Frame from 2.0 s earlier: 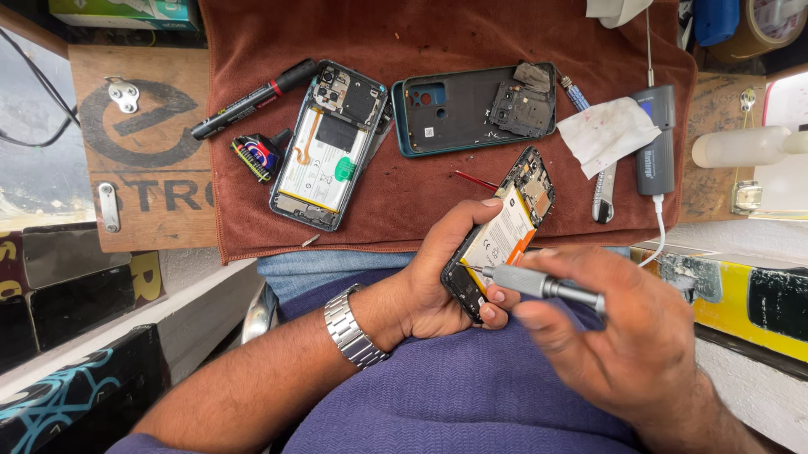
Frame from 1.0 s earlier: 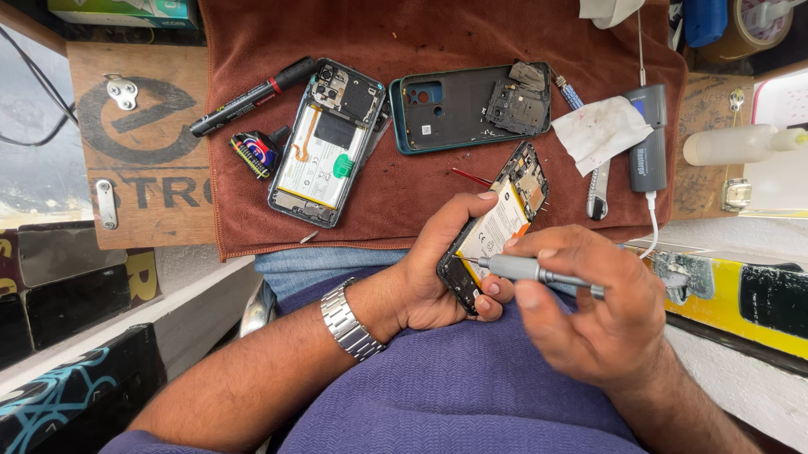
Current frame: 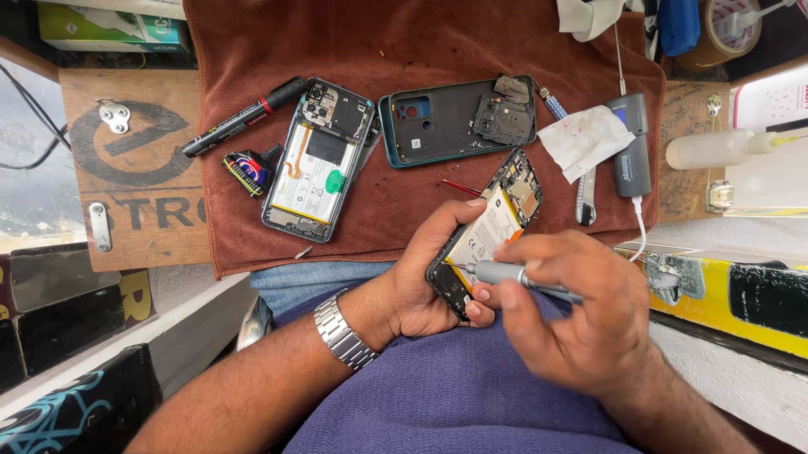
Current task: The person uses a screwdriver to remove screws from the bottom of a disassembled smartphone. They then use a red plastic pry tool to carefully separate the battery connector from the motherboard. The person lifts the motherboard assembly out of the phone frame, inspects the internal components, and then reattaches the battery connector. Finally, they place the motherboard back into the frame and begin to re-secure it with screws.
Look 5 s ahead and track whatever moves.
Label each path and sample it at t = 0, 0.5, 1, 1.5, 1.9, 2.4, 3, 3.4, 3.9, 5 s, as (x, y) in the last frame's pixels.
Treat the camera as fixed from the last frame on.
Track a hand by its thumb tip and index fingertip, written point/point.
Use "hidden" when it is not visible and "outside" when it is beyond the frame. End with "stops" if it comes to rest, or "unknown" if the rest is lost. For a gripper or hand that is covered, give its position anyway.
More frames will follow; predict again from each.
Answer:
opened smartphone with orange battery tab: (485, 233) (485, 232) (482, 234) (492, 237) (483, 226) (480, 218) (477, 227) stops
silver precision screwdriver: (523, 277) (528, 280) (579, 225) (587, 74) (608, 112) (508, 264) (504, 299) (509, 282) (512, 285) (539, 259)
left hand: (475, 200)/(520, 244) (478, 199)/(516, 240) (474, 195)/(510, 242) (486, 204)/(522, 235) (466, 193)/(512, 228) (455, 188)/(511, 221) (457, 193)/(503, 230) (464, 193)/(510, 238) (464, 197)/(505, 238) (469, 190)/(500, 239)
right hand: (498, 280)/(543, 257) (505, 309)/(563, 273) (548, 245)/(667, 143) (589, 69)/(584, 61) (602, 119)/(601, 99) (475, 280)/(541, 235) (483, 303)/(508, 284) (498, 295)/(515, 255) (496, 294)/(520, 253) (508, 267)/(600, 199)

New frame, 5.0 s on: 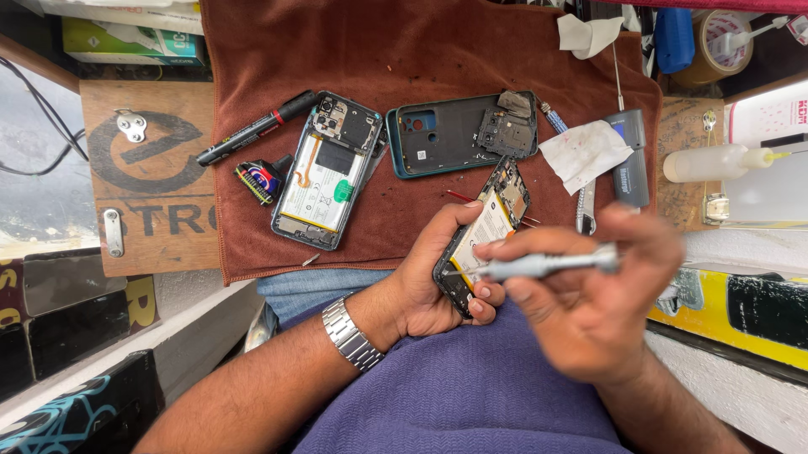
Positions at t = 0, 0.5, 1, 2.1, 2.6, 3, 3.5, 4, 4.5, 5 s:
opened smartphone with orange battery tab: (482, 235) (485, 238) (469, 218) (469, 230) stops
silver precision screwdriver: (544, 265) (562, 95) (560, 243) (522, 293) (524, 289) (528, 286) (527, 287) (528, 295) (529, 281) (542, 266)
left hand: (475, 199)/(504, 247) (474, 201)/(511, 239) (444, 186)/(507, 214) (450, 198)/(499, 227) (448, 198)/(497, 222) (454, 199)/(505, 227) (452, 192)/(501, 233) (453, 195)/(503, 227) (452, 194)/(502, 222) (452, 192)/(507, 228)
right hand: (514, 273)/(602, 208) (550, 98)/(552, 78) (534, 266)/(634, 193) (510, 300)/(515, 280) (509, 304)/(534, 275) (509, 279)/(537, 232) (514, 301)/(536, 260) (519, 317)/(533, 268) (546, 299)/(554, 264) (510, 284)/(592, 198)

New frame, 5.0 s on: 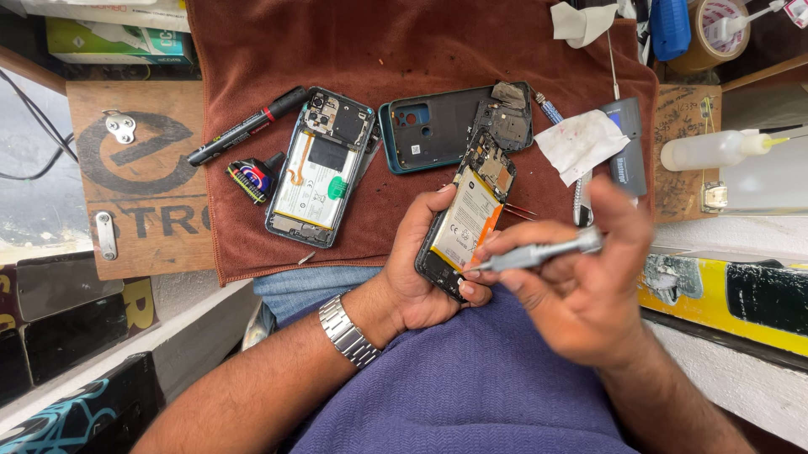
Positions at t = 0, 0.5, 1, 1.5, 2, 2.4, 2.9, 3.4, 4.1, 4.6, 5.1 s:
opened smartphone with orange battery tab: (467, 216) (471, 218) (452, 201) (449, 200) (449, 201) (450, 203) (463, 215) stops
silver precision screwdriver: (537, 255) (578, 69) (574, 161) (540, 260) (538, 259) (526, 273) (527, 295) (524, 295) (513, 302) (509, 298) (523, 290)
left hand: (446, 182)/(502, 217) (453, 185)/(503, 212) (424, 174)/(488, 191) (413, 175)/(483, 185) (414, 174)/(482, 188) (418, 174)/(485, 190) (434, 184)/(494, 206) (440, 188)/(502, 207) (438, 182)/(498, 206) (442, 184)/(499, 209) (443, 182)/(504, 202)
right hand: (505, 274)/(585, 184) (560, 71)/(560, 57) (544, 177)/(582, 136) (510, 271)/(573, 223) (507, 273)/(562, 225) (501, 287)/(548, 246) (504, 313)/(522, 275) (507, 311)/(501, 270) (509, 343)/(508, 288) (520, 324)/(501, 290) (513, 297)/(527, 275)

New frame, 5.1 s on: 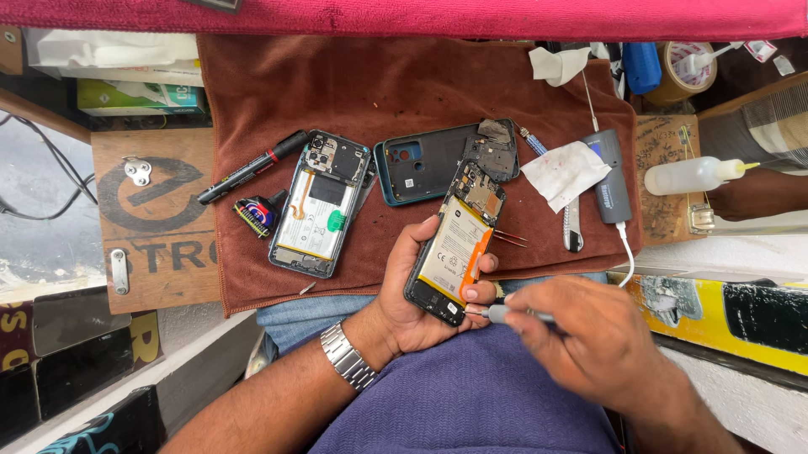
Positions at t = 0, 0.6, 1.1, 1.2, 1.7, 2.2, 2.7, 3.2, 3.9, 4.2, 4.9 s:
opened smartphone with orange battery tab: (454, 243) (444, 233) (450, 238) (453, 240) (438, 229) (437, 233) (441, 235) (448, 240) (441, 234) stops
silver precision screwdriver: (511, 315) (520, 305) (580, 133) (563, 112) (549, 192) (502, 299) (506, 322) (507, 324) (492, 325) (491, 323) (505, 310)
left hand: (432, 216)/(489, 233) (414, 210)/(477, 222) (425, 213)/(481, 225) (430, 213)/(483, 230) (409, 208)/(471, 217) (404, 211)/(470, 221) (412, 214)/(469, 221) (419, 219)/(476, 231) (413, 213)/(470, 224) (414, 213)/(472, 223) (410, 213)/(468, 218)
right hand: (502, 322)/(514, 300) (495, 331)/(543, 270) (556, 135)/(566, 115) (551, 107)/(550, 100) (525, 213)/(562, 171) (483, 319)/(526, 264) (505, 338)/(514, 303) (484, 339)/(493, 287) (495, 346)/(495, 316) (502, 347)/(507, 326) (512, 322)/(516, 288)

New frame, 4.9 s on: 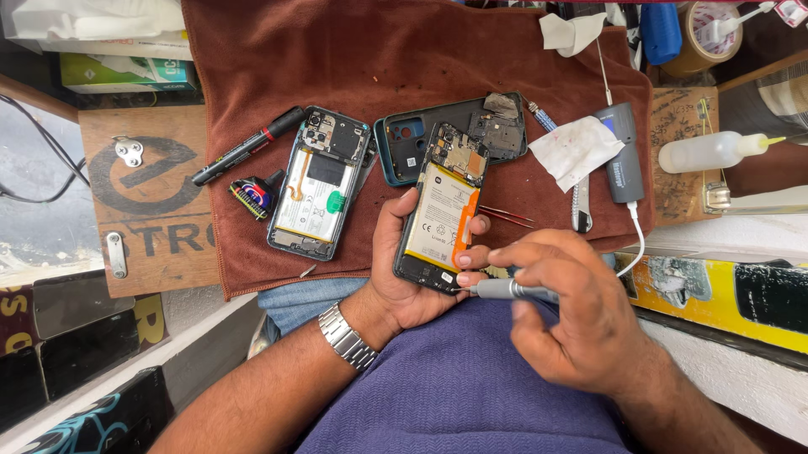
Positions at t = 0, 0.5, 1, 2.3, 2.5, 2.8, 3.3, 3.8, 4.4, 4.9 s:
opened smartphone with orange battery tab: (442, 208) (440, 207) (426, 198) (429, 202) stops
silver precision screwdriver: (510, 289) (584, 161) (571, 86) (492, 281) (490, 286) (491, 278) (490, 282) (489, 280) (498, 276) (578, 104)
left hand: (410, 188)/(472, 192) (409, 186)/(472, 194) (393, 182)/(453, 183) (396, 186)/(456, 186) (396, 186)/(455, 185) (401, 185)/(460, 185) (397, 187)/(456, 188) (396, 187)/(456, 188) (398, 186)/(461, 187) (400, 187)/(462, 186)
right hand: (517, 301)/(521, 266) (559, 178)/(580, 129) (563, 88)/(560, 71) (476, 290)/(494, 263) (470, 292)/(479, 270) (467, 287)/(483, 263) (478, 302)/(483, 257) (485, 309)/(505, 260) (474, 306)/(513, 255) (558, 107)/(565, 83)

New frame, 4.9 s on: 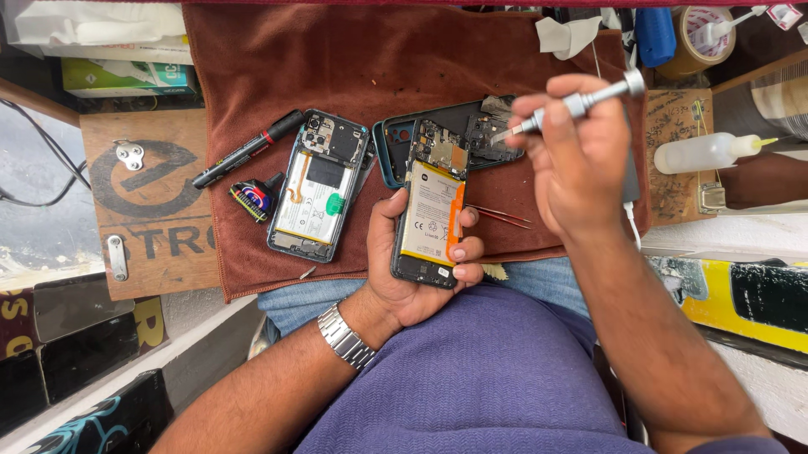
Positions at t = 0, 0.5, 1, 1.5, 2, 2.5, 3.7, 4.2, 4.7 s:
opened smartphone with orange battery tab: (431, 204) (426, 201) (428, 204) (430, 203) (430, 207) (429, 205) (433, 205) (433, 204) (431, 188)
silver precision screwdriver: (572, 107) (542, 149) (478, 247) (472, 282) (458, 289) (458, 290) (474, 266) (551, 86) (556, 166)
left hand: (398, 189)/(459, 188) (391, 189)/(455, 189) (396, 188)/(458, 194) (400, 192)/(458, 190) (400, 194)/(460, 193) (399, 189)/(456, 187) (401, 191)/(461, 194) (403, 189)/(461, 189) (390, 183)/(463, 170)
right hand: (552, 110)/(560, 87) (515, 169)/(537, 133) (461, 268)/(497, 208) (471, 300)/(475, 262) (462, 313)/(446, 273) (458, 305)/(453, 277) (457, 303)/(487, 237) (543, 78)/(543, 69) (543, 174)/(558, 160)

